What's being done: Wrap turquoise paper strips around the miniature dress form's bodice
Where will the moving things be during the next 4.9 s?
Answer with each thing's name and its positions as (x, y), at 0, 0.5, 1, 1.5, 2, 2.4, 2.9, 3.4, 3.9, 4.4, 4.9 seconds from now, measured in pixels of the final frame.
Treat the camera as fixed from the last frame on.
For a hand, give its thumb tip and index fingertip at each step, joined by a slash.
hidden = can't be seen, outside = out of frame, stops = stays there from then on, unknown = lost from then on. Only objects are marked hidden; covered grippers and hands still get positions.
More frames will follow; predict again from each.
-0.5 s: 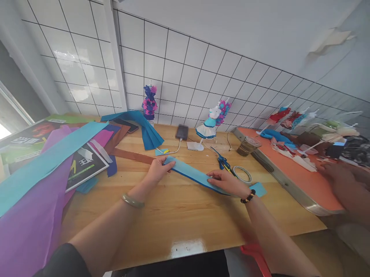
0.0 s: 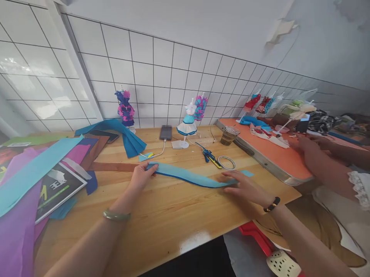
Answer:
turquoise paper strip with dark blue edge: (197, 179) (206, 172) (204, 160) (214, 181) (215, 188) stops
white tape roll: (226, 162) (226, 162) (226, 162) (226, 162) (228, 164) (239, 155) (192, 161) (178, 163) (178, 163) (180, 161) (186, 159)
left hand: (160, 165)/(158, 165) (164, 167)/(160, 168) (155, 161)/(151, 157) (165, 173)/(164, 166) (164, 171)/(163, 166) (164, 168)/(162, 164) (174, 178)/(173, 171) (169, 172)/(168, 169) (169, 169)/(169, 173) (168, 170)/(167, 174) (168, 171)/(170, 173)
right hand: (225, 188)/(222, 174) (241, 181)/(240, 179) (245, 161)/(243, 162) (253, 180)/(256, 185) (233, 173)/(231, 171) (241, 152)/(242, 157) (196, 157)/(193, 158) (180, 159)/(178, 162) (178, 159)/(176, 163) (174, 162)/(177, 161) (174, 163)/(182, 157)

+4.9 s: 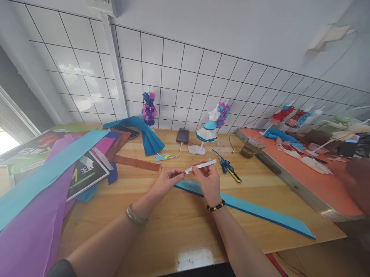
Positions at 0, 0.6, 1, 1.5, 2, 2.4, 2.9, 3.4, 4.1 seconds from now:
left hand: (186, 175)/(187, 177) (185, 173)/(180, 168) (187, 178)/(180, 164) (186, 178)/(186, 177) (184, 177)/(183, 180) (182, 177)/(183, 180) (187, 181)/(183, 186) (183, 176)/(181, 180) (184, 179)/(183, 184)
right hand: (194, 168)/(201, 163) (195, 166)/(197, 166) (194, 167)/(195, 167) (190, 169)/(193, 171) (187, 169)/(190, 173) (191, 168)/(194, 170) (202, 162)/(203, 166) (189, 169)/(191, 172) (196, 165)/(197, 168)

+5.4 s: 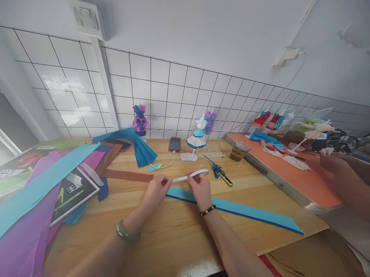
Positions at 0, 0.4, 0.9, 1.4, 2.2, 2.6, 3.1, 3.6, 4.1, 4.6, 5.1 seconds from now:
miniature dress form with white and turquoise dress: (199, 134) (199, 134) (199, 134) (199, 134) (199, 134) (199, 134) (199, 134) (199, 134) (198, 134) (196, 136) (206, 148)
left hand: (172, 180)/(170, 186) (169, 180)/(168, 185) (169, 179)/(169, 183) (169, 179)/(170, 182) (167, 175)/(168, 178) (169, 176)/(169, 181) (166, 174)/(167, 178) (161, 168)/(165, 179) (162, 169)/(162, 168) (155, 167)/(158, 168) (157, 168)/(161, 172)
right hand: (188, 176)/(191, 173) (188, 181)/(189, 182) (191, 174)/(191, 177) (193, 182)/(191, 177) (196, 183)/(195, 170) (198, 181)/(197, 173) (196, 180)/(195, 182) (201, 162)/(201, 165) (201, 120)/(201, 121) (204, 114)/(205, 116) (218, 121)/(216, 123)

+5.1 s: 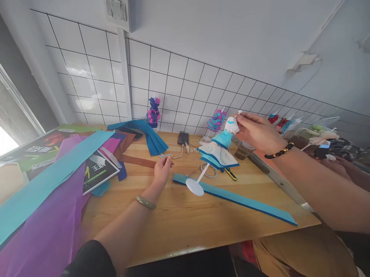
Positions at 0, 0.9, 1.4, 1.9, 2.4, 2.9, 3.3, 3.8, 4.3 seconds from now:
miniature dress form with white and turquoise dress: (223, 140) (207, 172) (206, 173) (206, 172) (204, 171) (191, 167) (178, 162) (164, 152) (164, 152)
left hand: (171, 156)/(174, 161) (187, 158)/(189, 157) (191, 168)/(198, 158) (196, 174)/(209, 168) (197, 172)/(206, 167) (185, 156)/(190, 152) (175, 149)/(175, 142) (157, 140)/(159, 137) (157, 140)/(160, 139)
right hand: (236, 117)/(233, 119) (225, 151)/(214, 151) (223, 151)/(210, 147) (220, 151)/(209, 146) (214, 149)/(205, 144) (195, 142)/(193, 144) (195, 140)/(190, 133) (195, 180)/(195, 180) (195, 185)/(197, 184)

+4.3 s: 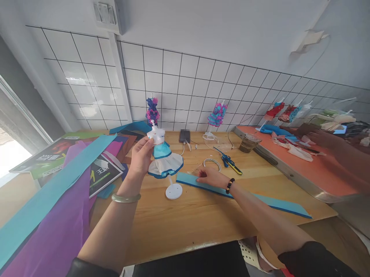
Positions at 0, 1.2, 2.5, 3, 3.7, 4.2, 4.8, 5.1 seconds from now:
white tape roll: (212, 165) hidden (209, 162) (213, 165) (214, 161) (229, 152) (224, 170) (221, 192)
miniature dress form with white and turquoise dress: (161, 151) (176, 161) (172, 147) (169, 144) stops
left hand: (153, 140)/(157, 138) (170, 151)/(169, 142) (171, 133)/(171, 127) (167, 130)/(165, 121) (168, 128)/(164, 114) (215, 180)/(219, 150) (204, 152)/(201, 150) (207, 162)/(206, 156)
right hand: (198, 182)/(200, 180) (174, 144)/(173, 144) (209, 165)/(210, 169) (213, 168)/(213, 172) (210, 167)/(212, 171) (219, 157)/(222, 162) (230, 163)/(228, 172) (219, 178)/(216, 171)

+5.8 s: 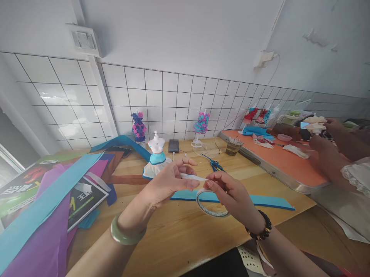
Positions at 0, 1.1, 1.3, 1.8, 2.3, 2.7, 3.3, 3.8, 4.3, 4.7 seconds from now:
white tape roll: (213, 202) (207, 211) (204, 211) (208, 214) (211, 207) (209, 205) (200, 202) (209, 198) (203, 201) (205, 201)
left hand: (201, 184)/(196, 165) (207, 195)/(207, 183) (207, 193)/(208, 186) (207, 200)/(210, 191) (206, 199)/(207, 187) (207, 189)/(207, 179) (203, 188)/(208, 179) (209, 204)/(207, 175) (209, 190)/(206, 187) (208, 192)/(205, 186)
right hand: (210, 182)/(208, 185) (208, 186)/(207, 184) (202, 188)/(203, 174) (205, 198)/(211, 173) (213, 194)/(214, 181) (209, 194)/(204, 190) (207, 188)/(205, 192) (215, 180)/(212, 184) (209, 180)/(207, 186) (210, 175)/(200, 175)

